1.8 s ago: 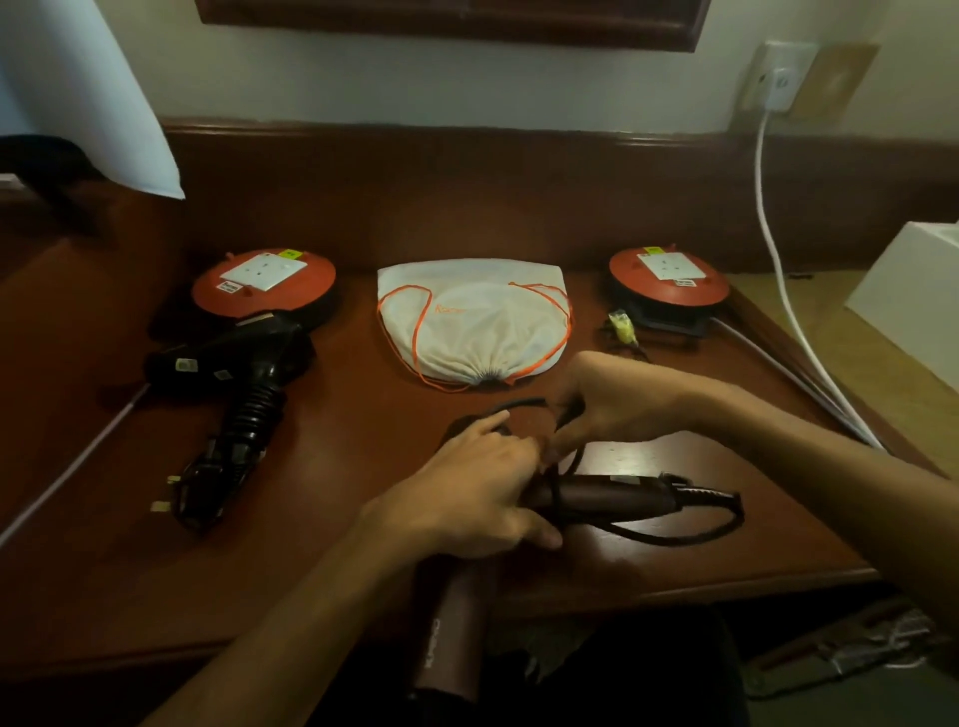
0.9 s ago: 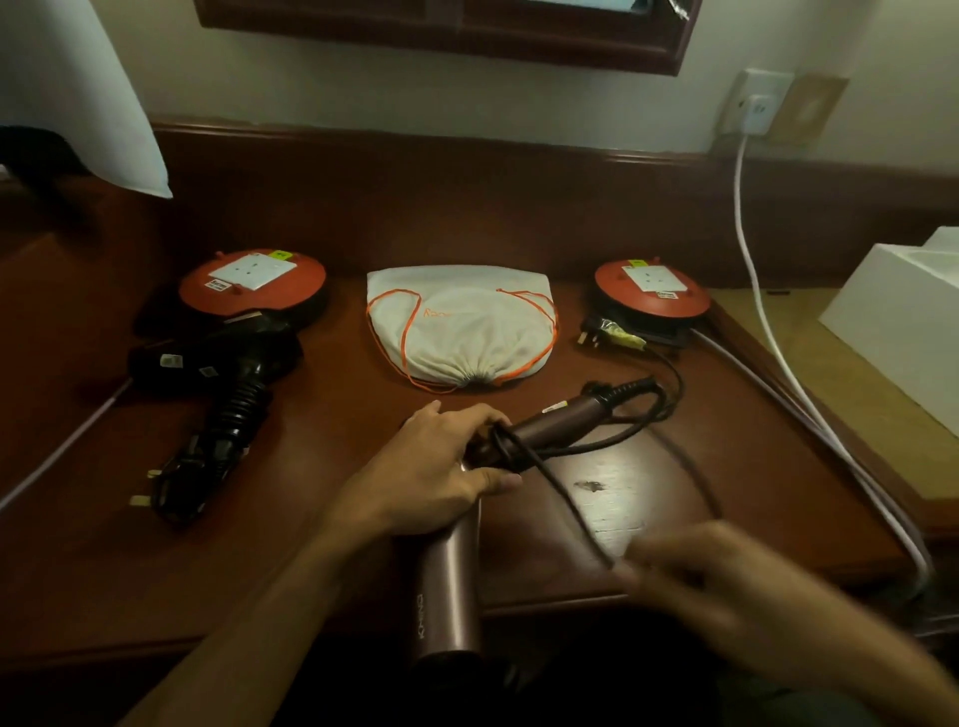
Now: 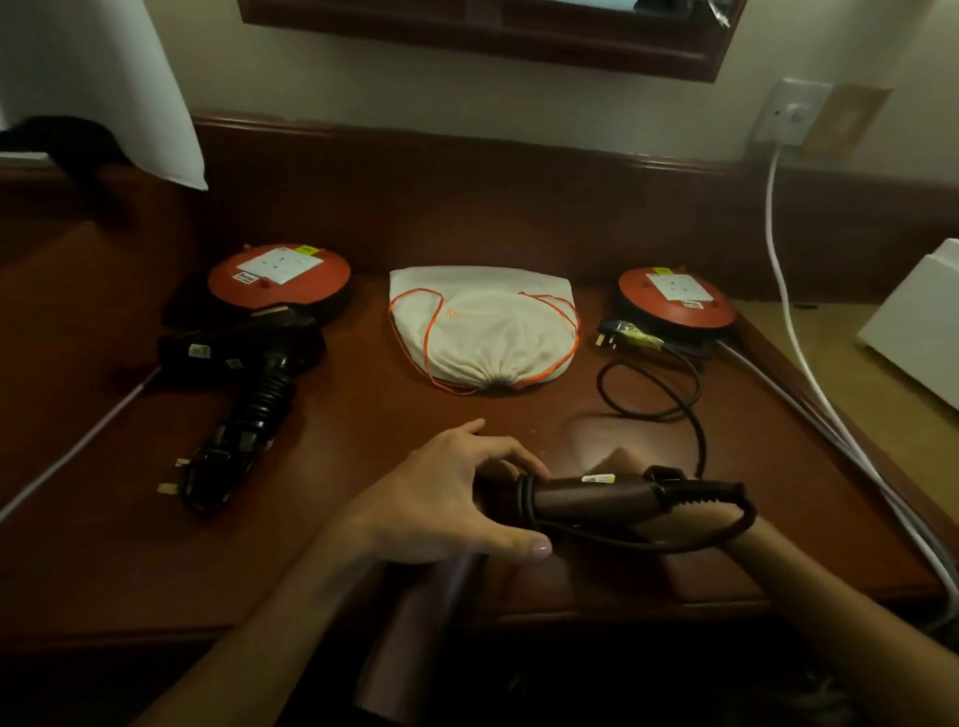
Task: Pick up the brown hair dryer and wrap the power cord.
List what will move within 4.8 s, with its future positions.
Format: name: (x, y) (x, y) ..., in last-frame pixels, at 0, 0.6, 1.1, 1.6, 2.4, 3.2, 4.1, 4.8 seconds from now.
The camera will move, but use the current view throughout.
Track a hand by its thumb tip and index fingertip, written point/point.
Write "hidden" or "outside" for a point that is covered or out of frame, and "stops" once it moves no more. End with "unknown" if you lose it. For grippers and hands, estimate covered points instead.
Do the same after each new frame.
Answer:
brown hair dryer: (465, 540) (463, 539) (452, 499) (435, 507) (459, 505) (447, 503) (452, 517) (447, 508)
left hand: (551, 535)/(546, 467) (565, 532)/(569, 461) (524, 472)/(526, 415) (513, 477)/(519, 447) (554, 445)/(548, 397) (524, 416)/(516, 409) (545, 487)/(517, 403) (536, 463)/(540, 405)
right hand: (584, 501)/(569, 495) (554, 463)/(577, 488) (579, 574)/(528, 564) (558, 552)/(540, 541) (520, 386)/(548, 416) (561, 508)/(520, 455) (524, 432)/(550, 425) (546, 484)/(551, 505)

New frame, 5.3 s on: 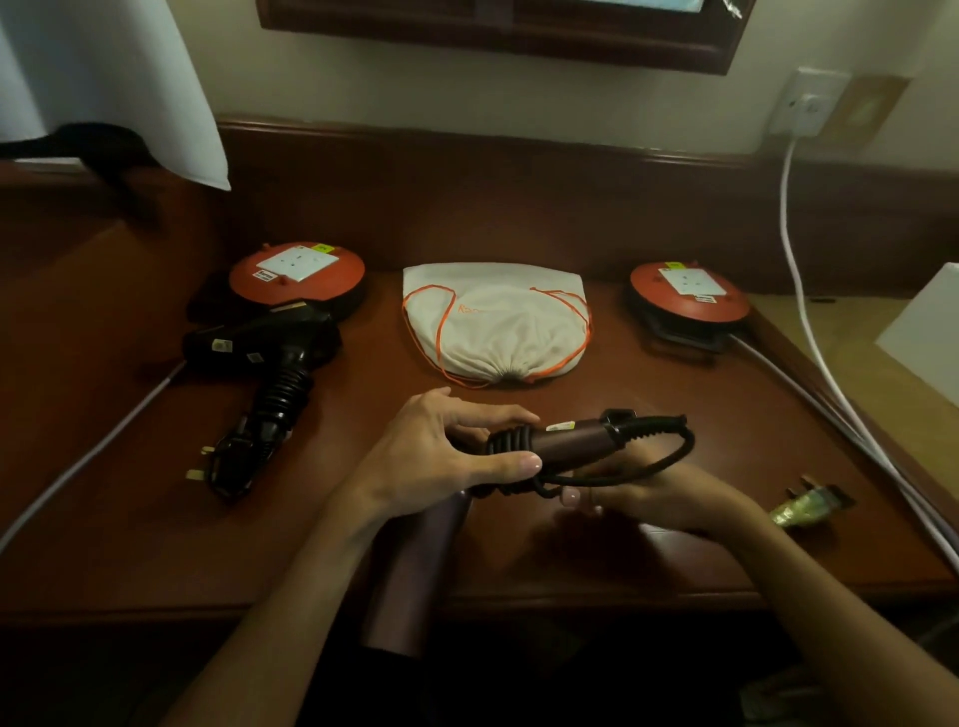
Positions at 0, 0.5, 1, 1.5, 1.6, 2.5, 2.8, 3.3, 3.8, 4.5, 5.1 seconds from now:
brown hair dryer: (447, 498) (469, 507) (467, 506) (469, 507) (469, 503) (457, 517) (472, 524) (471, 516) (461, 518) (479, 505) (474, 496)
left hand: (543, 459)/(543, 421) (578, 509)/(562, 441) (568, 471)/(561, 396) (562, 456)/(555, 388) (559, 444)/(544, 378) (576, 518)/(561, 451) (601, 504)/(567, 431) (567, 432)/(556, 369) (553, 439)/(533, 360) (532, 393)/(513, 362) (534, 403)/(524, 360)
right hand: (572, 499)/(559, 497) (548, 420)/(576, 432) (565, 468)/(569, 464) (590, 481)/(593, 449) (599, 494)/(627, 488) (578, 461)/(599, 456) (574, 433)/(587, 434) (573, 451)/(564, 413) (590, 459)/(584, 421) (620, 370)/(638, 333) (618, 350)/(618, 315)

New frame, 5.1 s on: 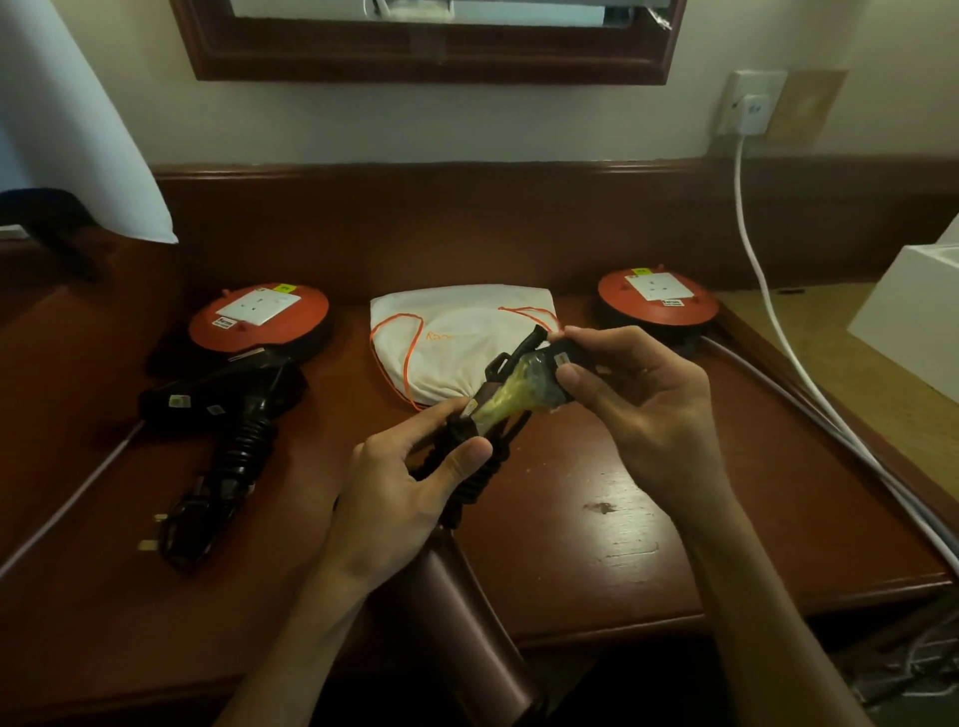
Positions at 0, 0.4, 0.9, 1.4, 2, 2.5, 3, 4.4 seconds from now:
brown hair dryer: (432, 547) (423, 541) (451, 559) (465, 566) (474, 561) (488, 572) (480, 565) (463, 560)
left hand: (485, 444)/(476, 396) (508, 457)/(485, 398) (539, 489)/(503, 405) (522, 476)/(472, 395) (538, 476)/(489, 391) (511, 424)/(536, 402) (513, 392)/(538, 405) (553, 395)/(563, 414)
right hand: (569, 377)/(568, 340) (564, 387)/(567, 348) (568, 370)/(599, 377) (566, 420)/(562, 416) (568, 406)/(561, 366) (556, 413)/(536, 355) (568, 420)/(563, 366) (604, 464)/(583, 389)

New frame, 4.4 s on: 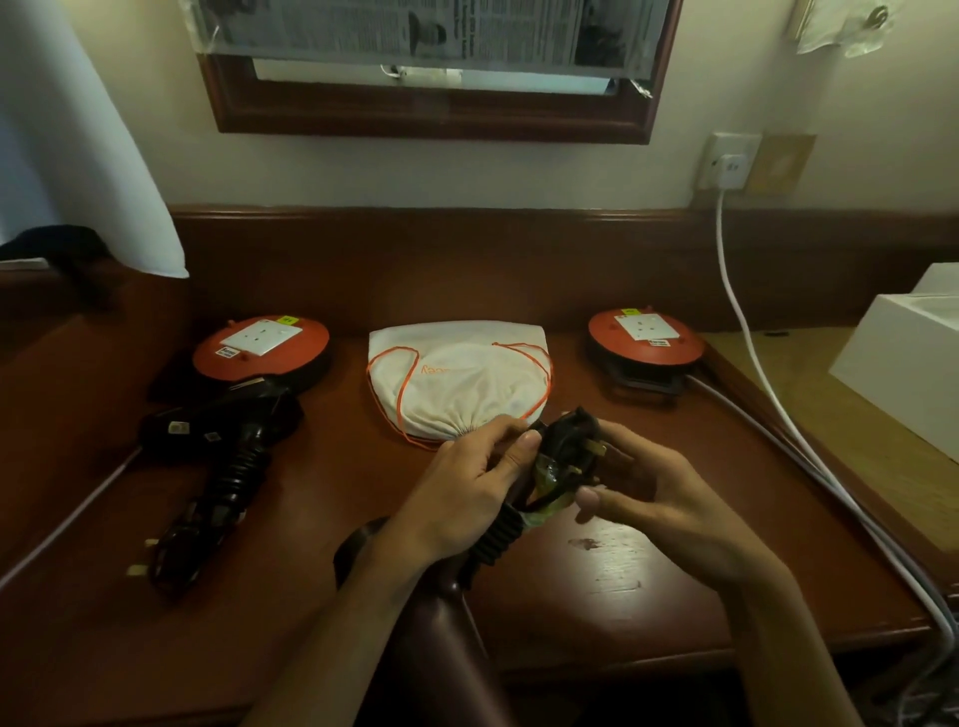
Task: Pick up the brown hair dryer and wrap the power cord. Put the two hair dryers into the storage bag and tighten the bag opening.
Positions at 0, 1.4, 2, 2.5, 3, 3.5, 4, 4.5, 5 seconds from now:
brown hair dryer: (442, 592) (429, 568) (456, 494) (629, 458) (667, 417) (655, 412) (670, 418) stops
white drawstring bag: (458, 378) (458, 378) (458, 378) (458, 378) (458, 378) (459, 379) (434, 375) (437, 376) (441, 385)
left hand: (534, 432)/(544, 450) (437, 528)/(397, 459) (453, 463)/(437, 426) (636, 452)/(616, 398) (646, 420)/(636, 369) (461, 440)/(451, 414) (427, 434)/(419, 433) (401, 419)/(405, 409) (414, 445)/(430, 421)
right hand: (581, 500)/(563, 426) (468, 526)/(467, 444) (460, 542)/(465, 440) (628, 493)/(648, 410) (663, 439)/(696, 373) (602, 427)/(630, 364) (442, 432)/(444, 421) (478, 409)/(479, 402) (489, 416)/(483, 385)

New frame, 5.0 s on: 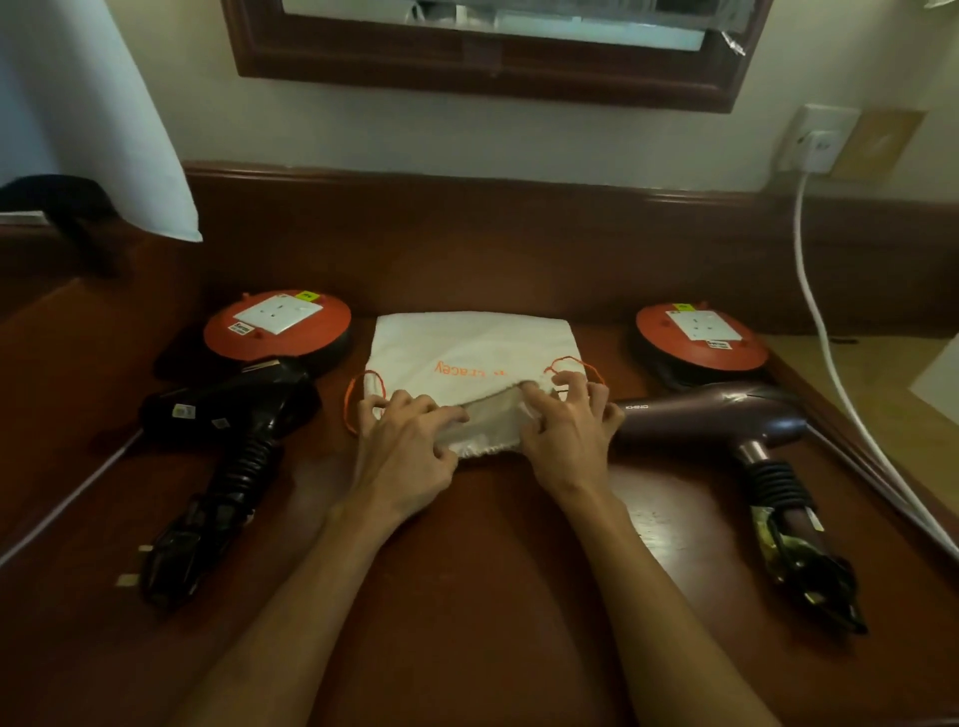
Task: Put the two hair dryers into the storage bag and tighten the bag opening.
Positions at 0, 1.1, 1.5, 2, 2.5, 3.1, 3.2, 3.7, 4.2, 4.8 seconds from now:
brown hair dryer: (745, 436) (745, 436) (745, 436) (745, 436) (736, 434) (741, 446) (740, 451) (637, 480) (552, 441) (562, 449)
white drawstring bag: (474, 378) (470, 374) (475, 375) (477, 381) (473, 402) (482, 403) (484, 404) (478, 395) (500, 401) (532, 415)
left hand: (443, 446)/(462, 420) (382, 410)/(385, 376) (364, 413)/(361, 370) (357, 439)/(356, 417) (450, 465)/(464, 462) (524, 401)/(517, 400) (522, 391)/(514, 391) (530, 392)/(524, 391) (558, 385)/(554, 379) (475, 381)/(486, 371)
right hand: (529, 417)/(523, 382) (566, 399)/(575, 377) (585, 394)/(589, 382) (600, 425)/(610, 401) (732, 462)/(736, 414) (732, 499)/(773, 419) (733, 503)/(777, 428) (680, 590)/(723, 460) (560, 489)/(593, 406) (587, 502)/(608, 444)

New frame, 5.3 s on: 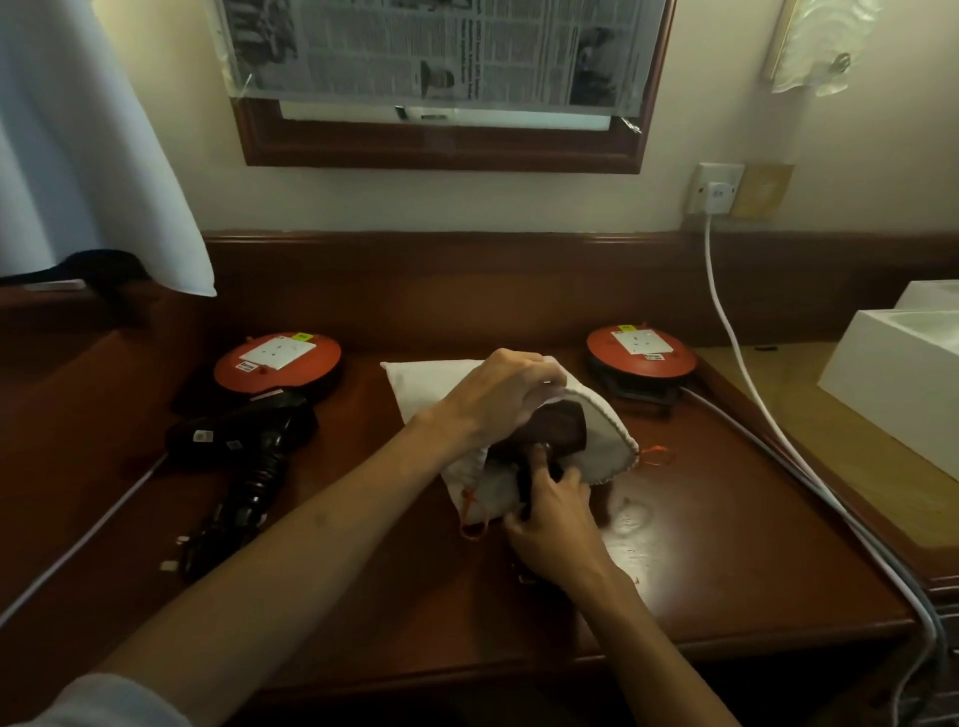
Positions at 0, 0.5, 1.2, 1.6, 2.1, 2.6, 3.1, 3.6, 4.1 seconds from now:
brown hair dryer: (542, 438) (539, 410) (555, 396) (567, 427) hidden hidden hidden hidden hidden
white drawstring bag: (502, 427) (506, 430) (526, 419) (524, 423) (513, 429) (508, 426) (518, 432) stops
black hair dryer: (258, 451) (258, 451) (258, 451) (258, 451) (258, 451) (258, 451) (258, 451) (258, 449) (464, 405)
left hand: (561, 383)/(563, 380) (569, 365)/(570, 360) (582, 342)/(587, 336) (555, 394)/(558, 388) (475, 433)/(466, 407) (473, 444)/(468, 413) (343, 450)/(331, 431) (295, 458)/(257, 441) (455, 427)/(462, 414)
right hand: (508, 510)/(539, 442) (522, 427)/(530, 400) (569, 438)/(562, 417) (565, 486)/(568, 464) (555, 409)/(545, 392) (545, 427)/(545, 386) (520, 448)/(528, 424) (482, 486)/(488, 486) (467, 447)/(470, 413)

